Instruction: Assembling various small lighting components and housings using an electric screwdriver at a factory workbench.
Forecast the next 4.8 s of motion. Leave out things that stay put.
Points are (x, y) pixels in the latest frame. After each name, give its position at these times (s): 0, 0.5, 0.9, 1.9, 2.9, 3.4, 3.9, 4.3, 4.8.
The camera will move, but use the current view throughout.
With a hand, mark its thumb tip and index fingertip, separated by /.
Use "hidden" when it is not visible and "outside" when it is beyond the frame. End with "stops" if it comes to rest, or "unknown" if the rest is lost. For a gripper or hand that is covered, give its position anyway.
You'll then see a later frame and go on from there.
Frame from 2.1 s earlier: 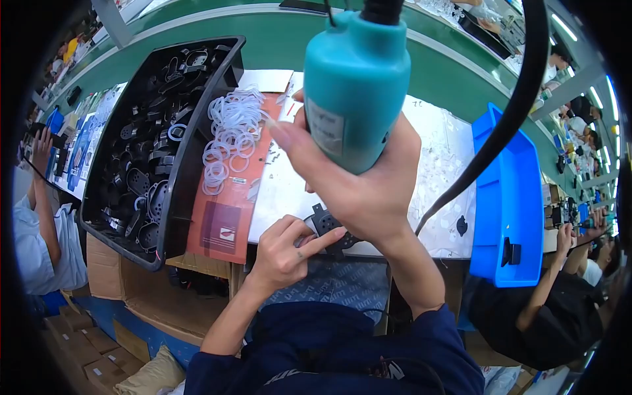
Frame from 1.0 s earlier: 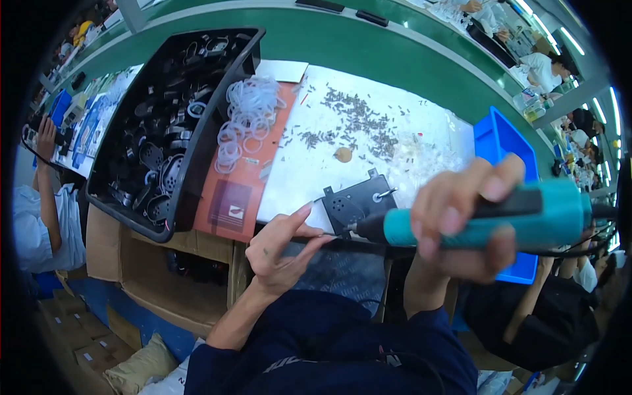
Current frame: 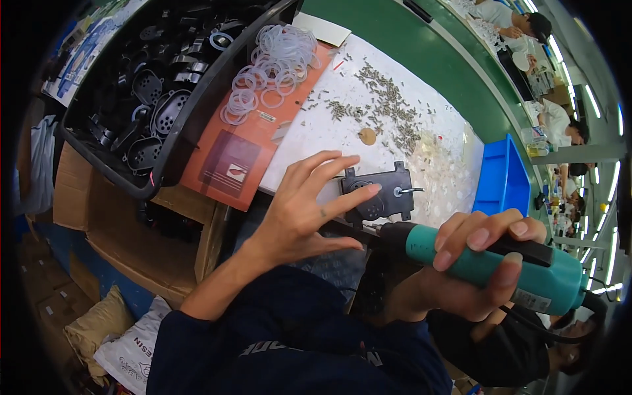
teal electric screwdriver: (489, 265) (450, 253) (435, 253) (436, 253) (491, 287) (460, 263) (471, 285) (479, 301) (486, 318)
black motor housing with crank: (378, 195) (375, 197) (375, 196) (379, 194) outside hidden hidden hidden hidden
black motor housing with crank: hidden hidden hidden hidden hidden hidden (147, 204) (153, 215) (155, 226)
left hand: (355, 237)/(375, 187) (345, 224)/(378, 190) (350, 225)/(380, 191) (355, 221)/(383, 190) outside (168, 209)/(166, 208) (151, 206)/(133, 208) (158, 210)/(148, 215) (182, 239)/(177, 230)
right hand: (510, 274)/(529, 226) (492, 266)/(506, 199) (453, 248)/(492, 180) (414, 244)/(435, 198) (508, 298)/(515, 275) (527, 283)/(520, 249) (543, 317)/(531, 304) (548, 302)/(522, 297) (512, 322)/(515, 304)

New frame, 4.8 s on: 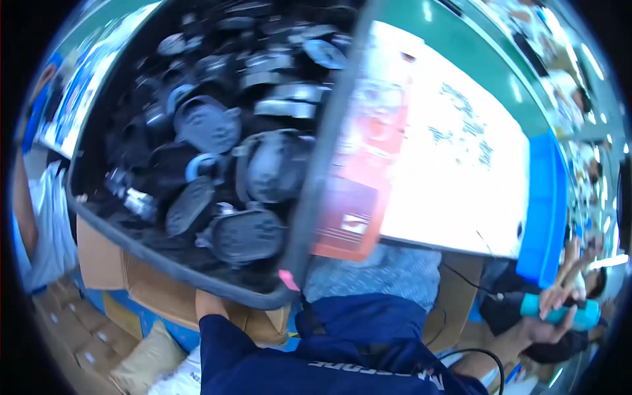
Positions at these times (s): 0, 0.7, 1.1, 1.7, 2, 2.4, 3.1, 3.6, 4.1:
teal electric screwdriver: (553, 310) (539, 288) (535, 306) (533, 280) (533, 273) (531, 271) (532, 282) (532, 281) (518, 279)
black motor housing with crank: (204, 269) (287, 357) (458, 221) (456, 215) stops
left hand: (229, 271)/(221, 261) (267, 393)/(253, 329) (412, 203)/(440, 232) (424, 237)/(415, 187) (191, 78)/(184, 55) (277, 52)/(299, 13) (283, 45)/(295, 32) (481, 150)/(490, 131) (472, 210)/(471, 202)
right hand: (571, 311)/(573, 296) (551, 290)/(549, 273) (541, 309)/(540, 291) (546, 277)/(545, 260) (547, 268)/(546, 252) (541, 269)/(540, 253) (536, 284)/(536, 264) (536, 281)/(533, 262) (501, 283)/(508, 262)

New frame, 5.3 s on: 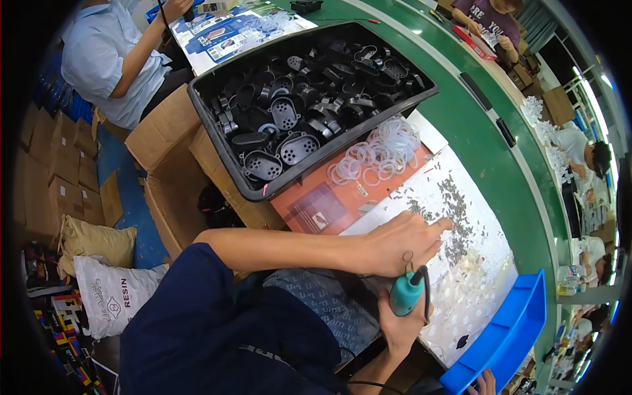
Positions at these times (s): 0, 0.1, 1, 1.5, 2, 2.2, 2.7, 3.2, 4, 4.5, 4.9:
teal electric screwdriver: (406, 294) (397, 293) (422, 333) (422, 334) (420, 332) (423, 334) (495, 357) (531, 290) (520, 290) stops
black perforated oval cover: hidden hidden (290, 90) (406, 275) stops
small metal screw: hidden hidden hidden hidden hidden hidden hidden (456, 224) (458, 243) stops
left hand: (437, 245)/(446, 225) (434, 242)/(443, 224) (275, 101)/(304, 82) (415, 271)/(416, 272) (415, 266)/(412, 269) (412, 268)/(420, 268) (446, 218)/(453, 207) (453, 221)/(456, 215) (455, 238)/(465, 229) stops
right hand: (386, 293)/(413, 264) (380, 293)/(403, 264) (403, 316)/(425, 306) (401, 317)/(424, 310) (400, 316)/(421, 308) (402, 317)/(424, 308) (496, 347)/(515, 324) (554, 285)/(562, 269) (548, 298)/(548, 277) stops

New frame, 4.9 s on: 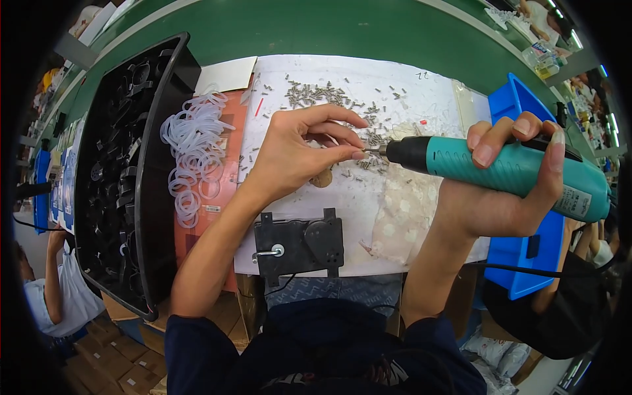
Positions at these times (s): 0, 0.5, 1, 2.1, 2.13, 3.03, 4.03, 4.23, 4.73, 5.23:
teal electric screwdriver: (502, 170) (494, 163) (488, 166) (415, 354) (414, 354) (384, 360) (511, 274) (505, 272) (507, 267) (512, 254)
small metal screw: (366, 150) (359, 154) (341, 162) (262, 316) (261, 315) hidden hidden hidden hidden hidden
left hand: (355, 152)/(361, 127) (353, 159)/(368, 129) (347, 161)/(368, 138) (349, 211)/(384, 199) (349, 211)/(384, 199) (357, 203)/(386, 194) (332, 131)/(352, 98) (335, 138)/(356, 105) (339, 135)/(356, 106) (337, 140)/(352, 110)
right hand: (563, 156)/(541, 119) (545, 136)/(527, 105) (548, 142)/(530, 110) (418, 358)/(442, 263) (415, 359)/(439, 261) (353, 339)/(393, 293) (578, 279)/(606, 207) (582, 274)/(590, 208) (574, 269)/(594, 199) (579, 254)/(598, 192)

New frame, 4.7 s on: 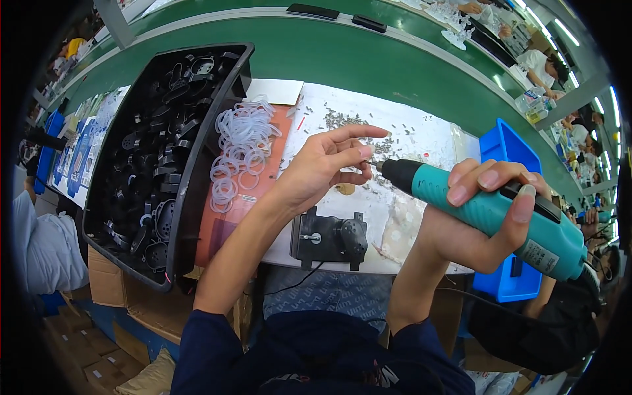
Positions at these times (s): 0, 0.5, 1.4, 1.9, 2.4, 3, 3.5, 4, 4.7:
teal electric screwdriver: (489, 212) (491, 211) (489, 165) (470, 163) (469, 169) (449, 175) (501, 219) (503, 274) (489, 234)
black motor housing with crank: (328, 238) (328, 238) (328, 238) (328, 238) (328, 238) (328, 238) (322, 238) (304, 38) hidden
left hand: (373, 150)/(383, 133) (371, 153)/(380, 136) (318, 263)/(353, 236) (315, 266)/(348, 238) unknown
right hand: (529, 202)/(534, 167) (534, 201)/(541, 168) (453, 155)/(464, 138) (432, 157)/(444, 144) (427, 164)/(442, 149) (403, 179)/(423, 166) (490, 206)/(489, 191) (520, 264)/(513, 251) (522, 218)/(507, 208)

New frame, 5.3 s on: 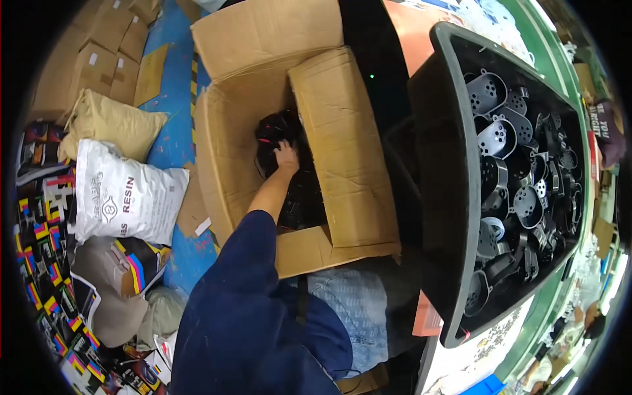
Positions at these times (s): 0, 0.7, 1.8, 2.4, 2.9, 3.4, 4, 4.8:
teal electric screwdriver: outside outside outside outside outside outside outside (442, 371)
black motor housing with crank: hidden (299, 174) (455, 350) stops
translucent rubber ring: hidden hidden hidden hidden hidden (458, 374) (463, 359) hidden
left hand: (288, 156)/(288, 144) (291, 182)/(298, 168) (458, 372)/(494, 359) (523, 289)/(533, 277) (484, 287)/(491, 282) (466, 368)/(471, 364) (471, 354)/(479, 349) (486, 348)/(495, 340)
right hand: outside outside outside outside outside outside outside/(471, 394) (436, 368)/(465, 358)

